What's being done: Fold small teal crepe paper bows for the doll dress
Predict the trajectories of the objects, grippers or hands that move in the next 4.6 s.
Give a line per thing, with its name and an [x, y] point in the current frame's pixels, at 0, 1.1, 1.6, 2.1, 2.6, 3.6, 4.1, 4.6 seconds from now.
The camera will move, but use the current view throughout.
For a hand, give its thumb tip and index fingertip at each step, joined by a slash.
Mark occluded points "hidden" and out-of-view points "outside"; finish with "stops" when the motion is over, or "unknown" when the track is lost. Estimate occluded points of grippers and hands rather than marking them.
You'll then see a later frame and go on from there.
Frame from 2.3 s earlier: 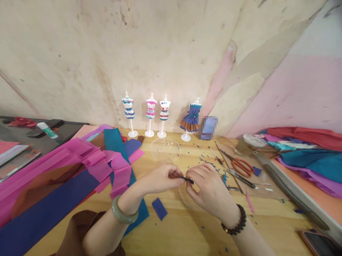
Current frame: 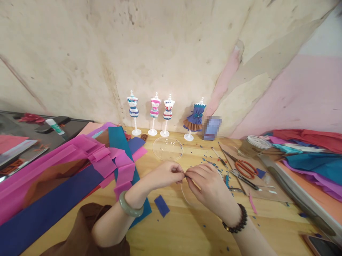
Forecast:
small teal crepe paper bow: [185, 174] [177, 159] [177, 158] [182, 159] [181, 155] [177, 157] [177, 160] [177, 160]
white double-sided tape roll: hidden [211, 175] [211, 175] hidden hidden [193, 178] stops
left hand: [184, 178]/[184, 180] [173, 161]/[173, 165] [173, 162]/[173, 166] [178, 163]/[179, 166] [178, 159]/[179, 162] [175, 159]/[175, 161] stops
right hand: [189, 176]/[185, 179] [188, 171]/[186, 172] [186, 171]/[183, 175] [183, 168]/[183, 173] [184, 167]/[182, 170] [181, 170]/[177, 171] [187, 165]/[185, 161] [171, 184]/[171, 187]

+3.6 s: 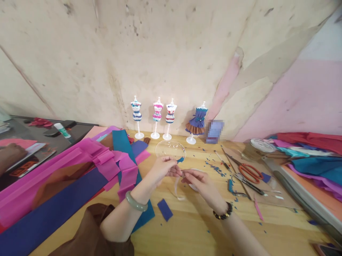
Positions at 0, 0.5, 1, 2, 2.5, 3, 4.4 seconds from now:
left hand: [178, 163]/[178, 165] [178, 165]/[178, 168] [177, 165]/[177, 167] [176, 162]/[176, 164] [176, 161]/[176, 163] [173, 158]/[174, 159] [178, 168]/[179, 173]
right hand: [183, 174]/[179, 175] [190, 169]/[187, 164] [174, 188]/[174, 190] [189, 190]/[188, 189] [177, 175]/[179, 167] [181, 173]/[181, 168] [181, 173]/[179, 169]

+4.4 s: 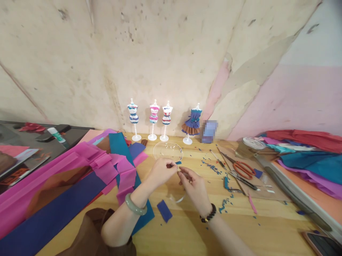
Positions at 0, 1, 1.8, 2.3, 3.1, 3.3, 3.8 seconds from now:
small teal crepe paper bow: [178, 163] [180, 163] [181, 161] [179, 162] [187, 166] [185, 168] [177, 160]
left hand: [176, 168]/[177, 173] [180, 169]/[181, 171] [180, 170]/[182, 169] [178, 163]/[175, 171] [184, 175]/[187, 179] [185, 174]/[183, 168] [173, 164]/[174, 163]
right hand: [179, 172]/[177, 169] [181, 172]/[178, 177] [182, 171]/[181, 180] [178, 172]/[178, 180] [188, 166]/[193, 168] [187, 167]/[193, 168] [191, 164]/[185, 161]

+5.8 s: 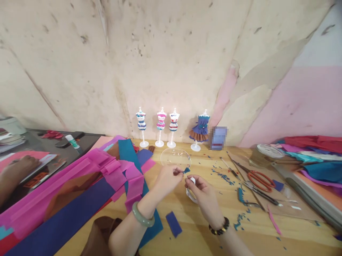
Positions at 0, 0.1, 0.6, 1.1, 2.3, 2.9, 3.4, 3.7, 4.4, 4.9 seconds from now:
left hand: [181, 175]/[184, 176] [182, 175]/[185, 177] [183, 176]/[187, 177] [183, 178]/[190, 180] [185, 178]/[190, 177] [185, 177]/[188, 176] [187, 179]/[188, 176] [184, 178]/[188, 178] [188, 177]/[186, 178] [188, 179]/[185, 181]
right hand: [186, 179]/[186, 180] [186, 179]/[187, 182] [188, 178]/[189, 186] [189, 178]/[190, 186] [190, 177]/[189, 184] [190, 177]/[191, 185] [190, 177]/[191, 185] [189, 178]/[191, 188] [188, 179]/[188, 183] [187, 180]/[186, 179]

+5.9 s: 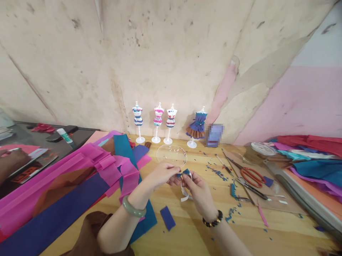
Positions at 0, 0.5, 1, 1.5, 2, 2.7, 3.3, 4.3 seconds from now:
right hand: [183, 174]/[184, 179] [183, 174]/[184, 180] [183, 175]/[182, 178] [182, 176]/[183, 180] [182, 177]/[182, 181] [180, 179]/[180, 176] [177, 178]/[177, 175] unknown

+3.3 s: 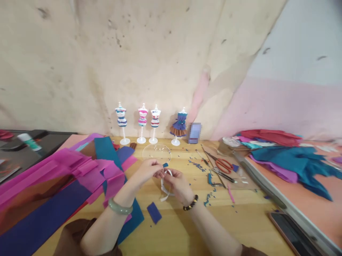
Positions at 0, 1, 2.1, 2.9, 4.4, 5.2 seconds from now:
small teal crepe paper bow: [165, 166] [167, 164] [171, 172] [171, 173] [166, 161] [155, 151]
white double-sided tape roll: [169, 185] [176, 184] [176, 184] [176, 184] [172, 183] [193, 163]
black thread snips: [226, 176] hidden [173, 176] [172, 175] [209, 165] hidden
left hand: [163, 168]/[163, 171] [166, 166]/[164, 168] [172, 172]/[168, 174] [172, 173]/[168, 175] [166, 162]/[163, 166] [156, 154]/[155, 157]

